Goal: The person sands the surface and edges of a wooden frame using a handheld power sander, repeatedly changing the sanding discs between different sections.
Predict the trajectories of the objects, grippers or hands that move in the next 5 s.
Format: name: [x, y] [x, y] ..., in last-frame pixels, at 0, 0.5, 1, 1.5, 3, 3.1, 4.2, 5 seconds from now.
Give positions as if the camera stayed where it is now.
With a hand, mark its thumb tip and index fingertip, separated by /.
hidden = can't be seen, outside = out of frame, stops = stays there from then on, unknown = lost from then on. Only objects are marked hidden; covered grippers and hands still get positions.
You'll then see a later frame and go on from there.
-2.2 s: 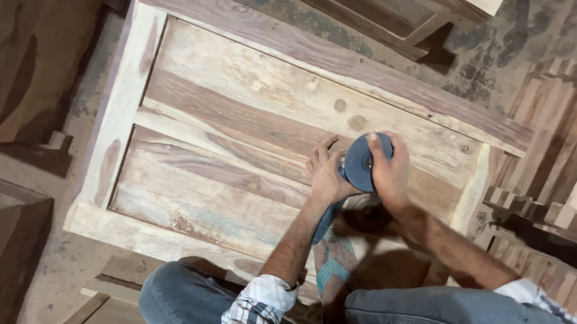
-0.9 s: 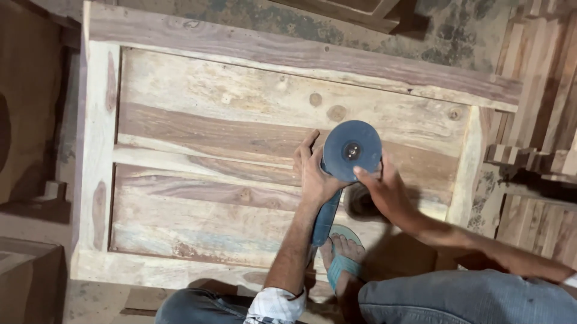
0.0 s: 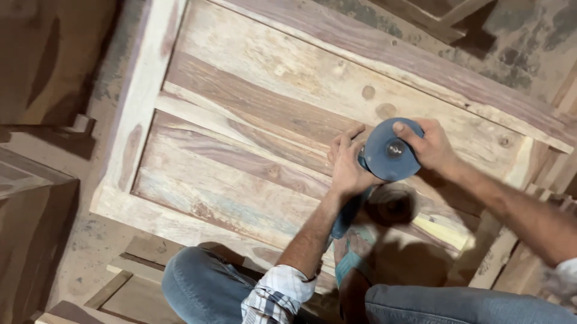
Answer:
blue angle grinder sander: [358, 191] [360, 195] [361, 194] [360, 199] stops
blue sanding disc: [395, 149] [396, 156] [395, 156] [392, 159] [392, 162] [391, 162] [394, 165] [398, 168]
left hand: [390, 178]/[372, 144] [394, 181]/[373, 149] [394, 184]/[375, 145] [381, 180]/[374, 149] [386, 185]/[375, 148] [386, 186]/[375, 147] [386, 186]/[376, 156] [390, 181]/[377, 157]
right hand: [397, 127]/[394, 136] [411, 174]/[413, 163] [389, 127]/[378, 108] [431, 147]/[408, 145] [421, 118]/[410, 102] [420, 116]/[404, 104] [414, 126]/[402, 121] [402, 202]/[399, 194]

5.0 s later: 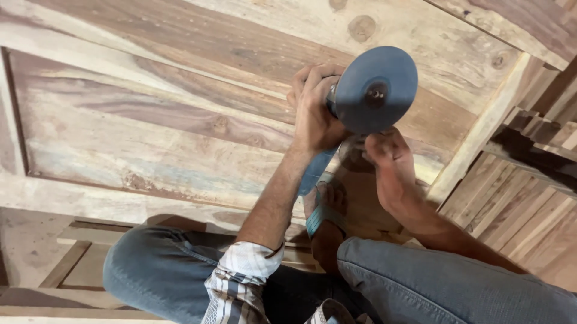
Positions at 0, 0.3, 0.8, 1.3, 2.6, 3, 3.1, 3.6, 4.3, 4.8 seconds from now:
blue angle grinder sander: [330, 144] [332, 147] [328, 147] [331, 143] [344, 121] [342, 117] [338, 113] [337, 135] [319, 160] [335, 156]
blue sanding disc: [375, 92] [376, 94] [373, 105] [380, 99] [389, 100] [383, 105] [398, 70] [374, 112] [364, 119] [398, 87]
left hand: [364, 112]/[349, 82] [363, 116]/[349, 85] [369, 127]/[350, 79] [369, 122]/[350, 75] [369, 120]/[350, 76] [365, 119]/[346, 76] [360, 113]/[345, 73] [370, 121]/[353, 77] [348, 107]/[338, 73] [360, 120]/[346, 85]
right hand: [378, 137]/[375, 124] [432, 49]/[420, 37] [384, 57]/[365, 73] [429, 83]/[412, 75] [406, 80]/[411, 66] [357, 117]/[357, 92] [352, 144]/[343, 125] [361, 80]/[368, 82] [340, 100]/[338, 88] [341, 120]/[356, 109]

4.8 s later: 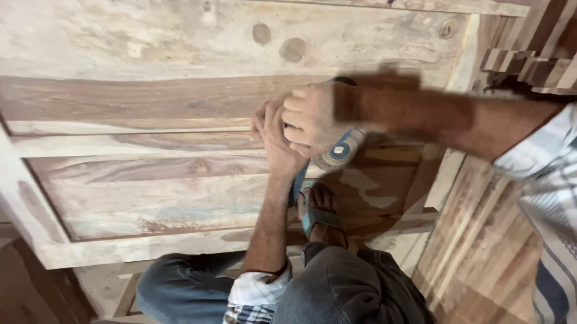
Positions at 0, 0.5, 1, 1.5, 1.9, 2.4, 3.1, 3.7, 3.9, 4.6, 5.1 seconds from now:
blue angle grinder sander: [302, 169] [302, 139] [305, 165] [301, 157] [299, 144] [299, 146] [301, 147] [299, 151] [298, 148] [304, 165] [296, 160]
blue sanding disc: [338, 95] [330, 122] [341, 84] [327, 108] [331, 107] [336, 103] [328, 106] [324, 109] [329, 109] [332, 89] [335, 86]
left hand: [320, 128]/[296, 101] [325, 126]/[300, 98] [325, 127]/[296, 96] [324, 124]/[300, 92] [326, 126]/[299, 89] [328, 126]/[298, 89] [333, 126]/[301, 91] [322, 122]/[303, 97] [318, 115]/[300, 92] [313, 119]/[296, 93] [314, 116]/[296, 90]
right hand: [290, 141]/[304, 126] [347, 59]/[350, 57] [285, 116]/[290, 105] [339, 109]/[343, 90] [364, 89]/[374, 61] [367, 79]/[350, 71] [322, 97]/[304, 65] [316, 82]/[321, 88] [328, 71]/[332, 78] [298, 151]/[301, 135] [300, 137]/[307, 125]

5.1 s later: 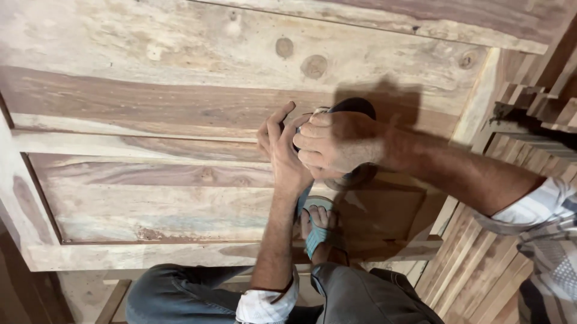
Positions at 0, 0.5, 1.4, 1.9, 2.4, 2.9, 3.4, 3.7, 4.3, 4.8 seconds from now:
blue angle grinder sander: [305, 184] [300, 156] [298, 162] [305, 151] [271, 167] [283, 153] [273, 156] [274, 156] [254, 147] [252, 149]
blue sanding disc: [350, 115] [356, 130] [341, 104] [292, 107] [214, 97] [264, 82] [245, 89] [245, 90] [235, 83] [240, 85]
left hand: [324, 141]/[308, 115] [326, 152]/[292, 119] [307, 178]/[277, 165] [314, 178]/[294, 161] [294, 213]/[284, 183] [301, 187]/[271, 158] [295, 189]/[269, 162] [295, 188]/[273, 164] [276, 180]/[251, 165] [272, 178]/[247, 166]
right hand: [311, 163]/[319, 152] [305, 156]/[314, 148] [286, 136]/[294, 130] [278, 128]/[285, 101] [290, 141]/[263, 135] [308, 117]/[269, 132] [298, 128]/[262, 139] [294, 129]/[261, 139] [342, 154]/[363, 113] [354, 163]/[370, 127]

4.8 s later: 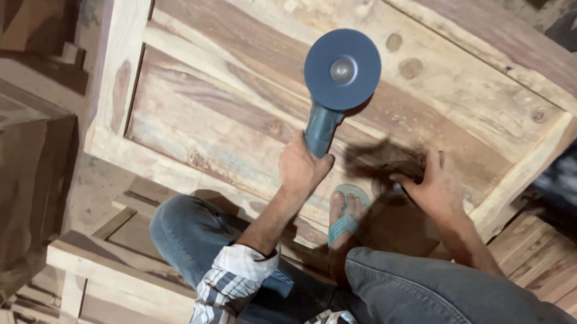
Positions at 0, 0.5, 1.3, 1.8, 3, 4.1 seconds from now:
worn brown sanding disc: [397, 183] [401, 181] [414, 61] [403, 60] [397, 73] [394, 66]
right hand: [394, 179]/[420, 152] [409, 178]/[429, 158] [417, 86]/[421, 57] [411, 92]/[409, 54] [400, 104]/[404, 80] [404, 98]/[399, 64]

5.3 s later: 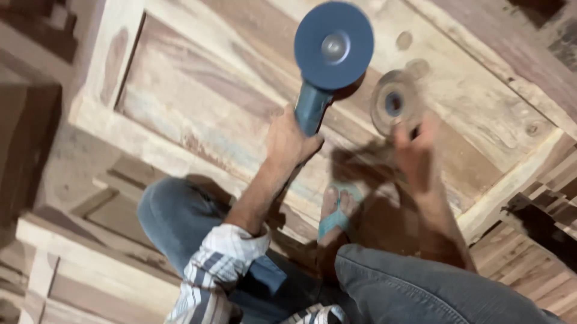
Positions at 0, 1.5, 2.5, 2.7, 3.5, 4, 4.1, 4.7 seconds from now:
blue angle grinder sander: [313, 105] [313, 96] [311, 90] [310, 92] [307, 89] [300, 89] stops
blue sanding disc: [334, 46] hidden [329, 33] [329, 37] [325, 31] [306, 24] [305, 25] [298, 26]
worn brown sanding disc: [395, 103] hidden [370, 17] [366, 12] [357, 58] [336, 92] [363, 88] [399, 90]
left hand: [317, 138]/[296, 118] [340, 114]/[326, 98] [315, 120]/[294, 104] [315, 121]/[294, 104] [311, 119]/[290, 102] [310, 118]/[293, 99] [308, 119]/[295, 101] [304, 114]/[295, 99]
right hand: [398, 123]/[413, 111] [252, 252]/[231, 254] [374, 38]/[380, 11] [372, 34]/[376, 9] [360, 90]/[362, 66] [356, 98]/[356, 84] [381, 92]/[382, 82] [410, 92]/[425, 78]

